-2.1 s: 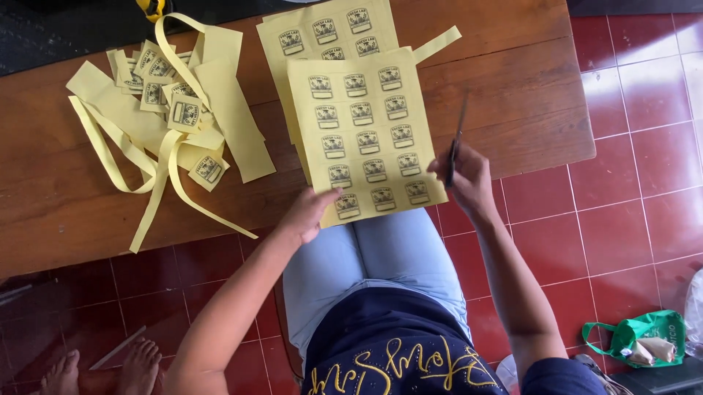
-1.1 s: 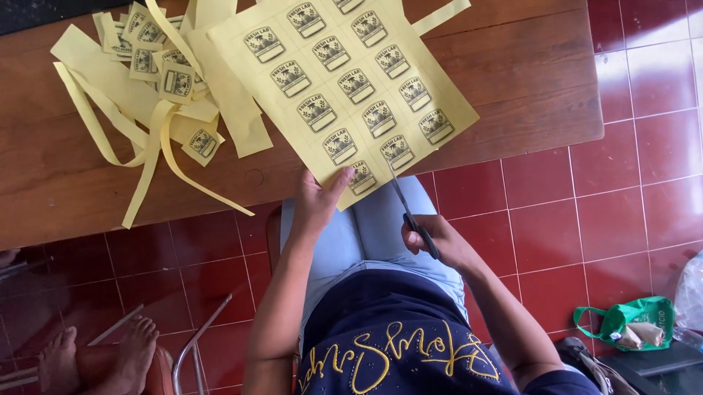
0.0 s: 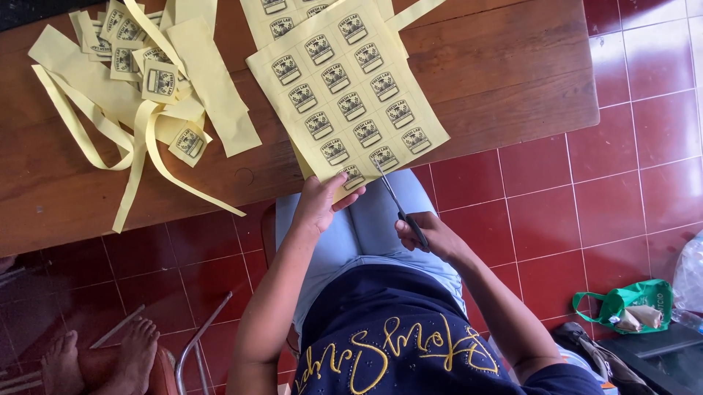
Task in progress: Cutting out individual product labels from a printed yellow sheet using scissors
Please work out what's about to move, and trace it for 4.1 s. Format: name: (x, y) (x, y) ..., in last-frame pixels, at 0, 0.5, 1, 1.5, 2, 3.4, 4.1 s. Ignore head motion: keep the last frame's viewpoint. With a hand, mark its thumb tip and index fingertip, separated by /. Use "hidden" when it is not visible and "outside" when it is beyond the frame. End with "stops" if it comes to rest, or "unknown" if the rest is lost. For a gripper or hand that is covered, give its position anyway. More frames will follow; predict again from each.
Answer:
yellow printed label sheet: (348, 101) (331, 83) (333, 66) (331, 54) (330, 50) (325, 45) (326, 37)
black-handled scissors: (400, 207) (398, 211) (390, 208) (388, 202) (386, 197) (386, 192) (383, 184)
left hand: (350, 171)/(349, 173) (334, 173)/(335, 172) (344, 168)/(334, 164) (339, 169)/(331, 162) (339, 166)/(329, 161) (342, 168)/(326, 149) (339, 165)/(327, 150)
right hand: (390, 221)/(402, 243) (386, 230)/(398, 246) (380, 233)/(393, 241) (380, 229)/(390, 234) (379, 226)/(390, 231) (379, 226)/(391, 229) (376, 218)/(388, 224)

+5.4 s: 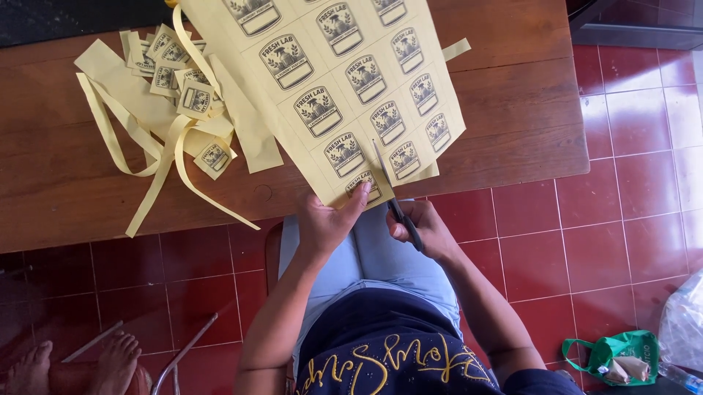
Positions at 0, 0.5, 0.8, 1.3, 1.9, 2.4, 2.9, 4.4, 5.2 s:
yellow printed label sheet: (360, 79) (378, 124) (371, 119) (369, 119) (376, 125) (383, 136) (380, 134) (378, 123) (354, 110)
black-handled scissors: (394, 197) (393, 197) (393, 197) (392, 196) (394, 202) (402, 214) (400, 203) (400, 196) (392, 207)
left hand: (370, 183)/(361, 181) (367, 186)/(361, 182) (368, 185)/(362, 178) (367, 190)/(363, 176) (349, 193)/(348, 171) (368, 196)/(363, 168) (366, 188)/(360, 155) (366, 185)/(366, 152) (337, 154)/(336, 124)
right hand: (387, 227)/(392, 235) (385, 227)/(392, 235) (387, 224)/(389, 230) (385, 224)/(388, 231) (384, 234)/(394, 234) (396, 243)/(392, 244) (392, 232)/(395, 237) (381, 218)/(389, 228) (388, 226)/(395, 247)

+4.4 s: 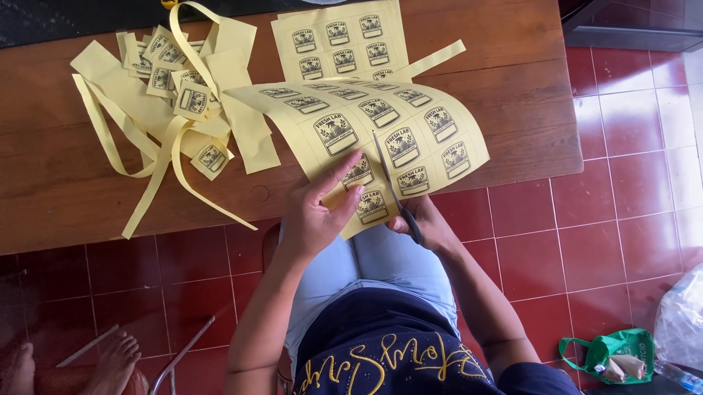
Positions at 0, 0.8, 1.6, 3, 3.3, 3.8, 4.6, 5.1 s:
yellow printed label sheet: (373, 123) (350, 111) (332, 124) (330, 135) (328, 139) (330, 129) (335, 111) (314, 108)
black-handled scissors: (395, 195) (388, 206) (392, 214) (410, 242) (429, 250) (407, 244) (354, 145) (382, 206)
left hand: (362, 184)/(362, 152) (333, 155)/(332, 125) (339, 177)/(334, 142) (319, 181)/(309, 155) (317, 186)/(320, 171) (316, 178)/(322, 161) (350, 127)/(355, 121) (306, 153)/(295, 122)
right hand: (377, 217)/(385, 227) (385, 225)/(391, 246) (396, 232)/(403, 255) (405, 269)/(411, 279) (414, 271)/(422, 271) (407, 265)/(403, 269) (366, 166)/(372, 152) (389, 226)/(387, 242)

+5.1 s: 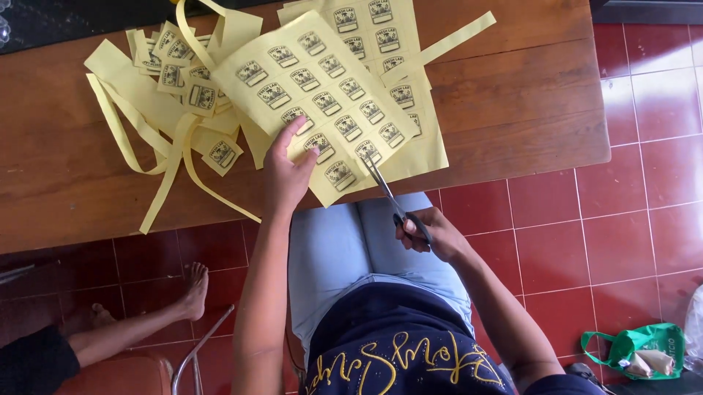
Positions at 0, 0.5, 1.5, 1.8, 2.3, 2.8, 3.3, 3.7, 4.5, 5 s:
yellow printed label sheet: (322, 102) (347, 118) (363, 130) (368, 131) (371, 129) (373, 132) (370, 134) (373, 131) (377, 128) (376, 124)
black-handled scissors: (393, 201) (387, 197) (397, 198) (396, 196) (398, 195) (398, 193) (396, 189) stops
left hand: (314, 149)/(303, 118) (333, 170)/(316, 119) (351, 192)/(330, 129) (348, 192)/(331, 132) (353, 191)/(336, 131) (353, 192)/(339, 133) (351, 191)/(340, 131) (354, 192)/(343, 133) (356, 194)/(348, 137) (358, 196)/(350, 139)
right hand: (401, 222)/(399, 238) (391, 222)/(393, 233) (398, 232)/(395, 228) (401, 233)/(397, 229) (399, 231)/(397, 227) (398, 231)/(400, 228) (396, 228)/(400, 229) (395, 229)/(399, 230) (388, 222)/(390, 218) (387, 219)/(387, 207)

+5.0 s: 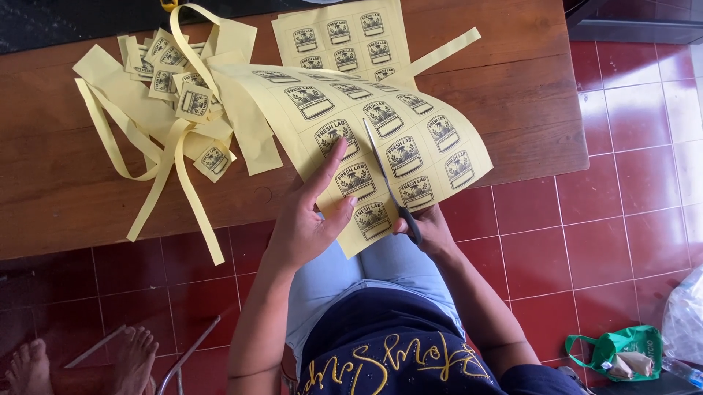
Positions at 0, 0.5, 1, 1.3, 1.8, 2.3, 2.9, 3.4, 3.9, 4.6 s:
yellow printed label sheet: (371, 127) (367, 127) (353, 132) (297, 111) (310, 129) (319, 130) (338, 137) (349, 127) (349, 135) (354, 137)
black-handled scissors: (389, 187) (386, 194) (388, 204) (424, 243) (398, 225) (399, 236) (392, 217) (385, 220) (381, 222) (373, 219)
left hand: (353, 198)/(346, 141) (341, 168)/(329, 131) (341, 164)/(329, 130) (308, 143)/(296, 112) (331, 163)/(320, 125) (327, 174)/(311, 126) (331, 185)/(321, 135) (336, 194)/(327, 143) (335, 195)/(327, 149) (331, 189)/(326, 149)
right hand: (381, 220)/(382, 209) (382, 225)/(384, 210) (385, 239)/(385, 234) (439, 272)/(424, 272) (415, 250)/(401, 261) (426, 262)/(404, 276) (430, 235)/(394, 266) (396, 247)/(379, 256) (394, 249)/(379, 257) (376, 242)/(376, 251)

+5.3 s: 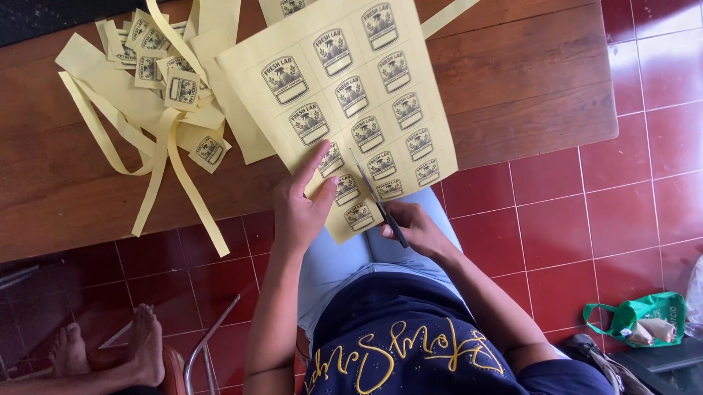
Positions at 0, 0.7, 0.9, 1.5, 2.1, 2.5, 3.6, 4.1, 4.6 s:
yellow printed label sheet: (355, 115) (363, 91) (361, 88) (364, 92) (368, 93) (368, 92) (371, 92) stops
black-handled scissors: (379, 203) (387, 192) (386, 191) (389, 192) (390, 194) (389, 193) stops
left hand: (332, 178)/(328, 140) (342, 182)/(328, 140) (342, 183)/(328, 140) (344, 185)/(330, 142) (346, 184)/(334, 138) stops
right hand: (376, 229)/(383, 230) (392, 226)/(393, 216) (392, 225)/(395, 214) (393, 228)/(393, 213) (390, 231)/(388, 216) (388, 230)/(387, 220) (390, 229)/(391, 220) stops

